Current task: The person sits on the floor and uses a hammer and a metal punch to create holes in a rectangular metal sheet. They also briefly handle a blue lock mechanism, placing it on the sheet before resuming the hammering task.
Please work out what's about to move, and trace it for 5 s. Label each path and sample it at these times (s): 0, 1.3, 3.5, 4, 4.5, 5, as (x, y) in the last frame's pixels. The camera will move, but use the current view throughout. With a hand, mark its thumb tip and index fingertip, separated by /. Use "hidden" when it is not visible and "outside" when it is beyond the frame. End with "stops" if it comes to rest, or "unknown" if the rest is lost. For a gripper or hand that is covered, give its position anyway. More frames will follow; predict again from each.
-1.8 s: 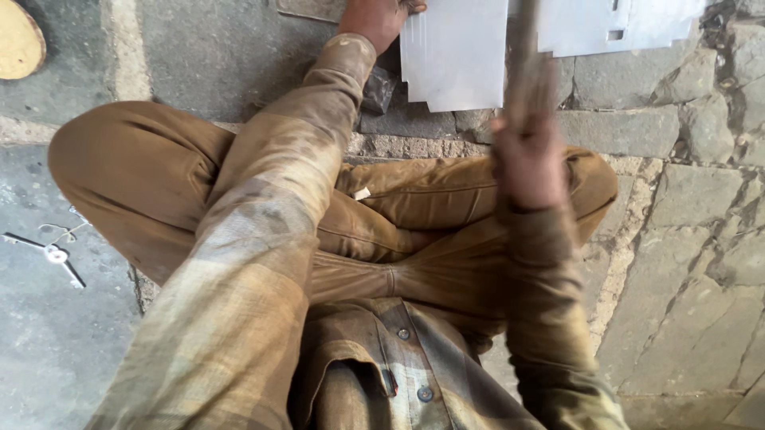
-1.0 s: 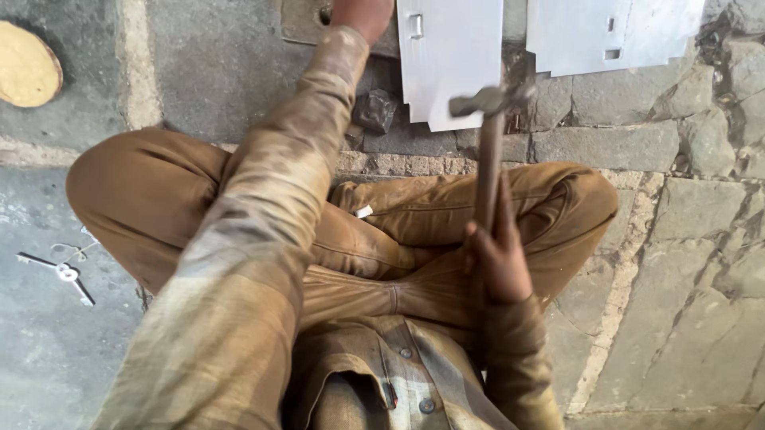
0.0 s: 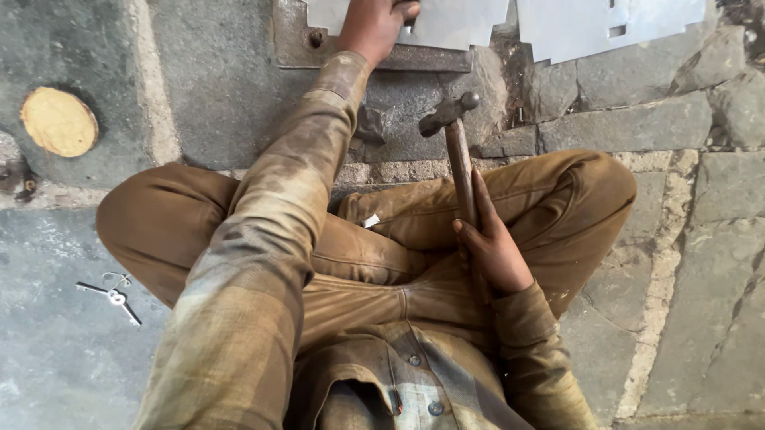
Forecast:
ball-peen hammer with wooden handle: (461, 173) (611, 91) (462, 58) (495, 66) (501, 47) (453, 183)
small metal punch: (408, 17) (421, 7) hidden hidden outside outside
right hand: (453, 226)/(474, 169) (551, 154)/(645, 87) (473, 117)/(497, 46) (475, 134)/(515, 71) (495, 83)/(493, 30) (455, 208)/(464, 170)

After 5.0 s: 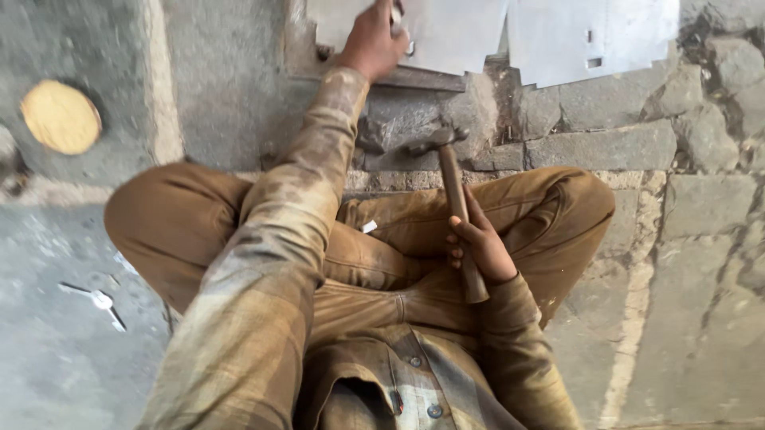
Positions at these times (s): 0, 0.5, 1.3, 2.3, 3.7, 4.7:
ball-peen hammer with wooden handle: (453, 197) (452, 216) (483, 206) (484, 200) (359, 10) (348, 20)
notched grey metal sheet with one rectangular hole: (418, 26) (418, 26) (418, 26) (393, 41) outside outside
small metal punch: (396, 18) (356, 37) (394, 110) (325, 158) stops
left hand: (404, 27)/(396, 5) (378, 45)/(372, 44) (411, 138)/(412, 108) outside (290, 13)/outside (296, 9)/outside
right hand: (456, 220)/(462, 185) (452, 233)/(455, 199) (480, 227)/(484, 190) (484, 218)/(491, 182) (379, 66)/(377, 4) (381, 78)/(364, 25)

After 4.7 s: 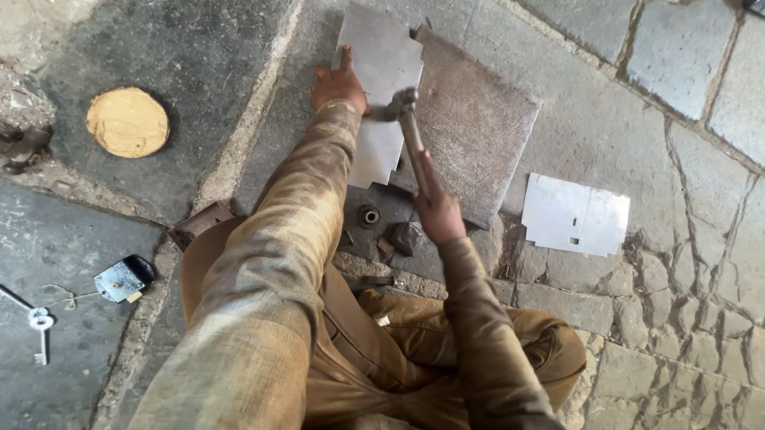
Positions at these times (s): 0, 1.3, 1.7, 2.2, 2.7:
ball-peen hammer with wooden handle: (415, 146) (425, 128) (416, 148) (447, 203) (466, 224)
notched grey metal sheet with one rectangular hole: (378, 91) (379, 92) (380, 97) (395, 62) (410, 142)
left hand: (369, 113)/(341, 46) (368, 115)/(339, 45) (370, 115)/(341, 46) (387, 50)/(380, 52) (377, 118)/(366, 105)
right hand: (419, 195)/(429, 156) (421, 184)/(439, 144) (419, 198)/(432, 158) (438, 247)/(459, 211) (449, 269)/(477, 235)

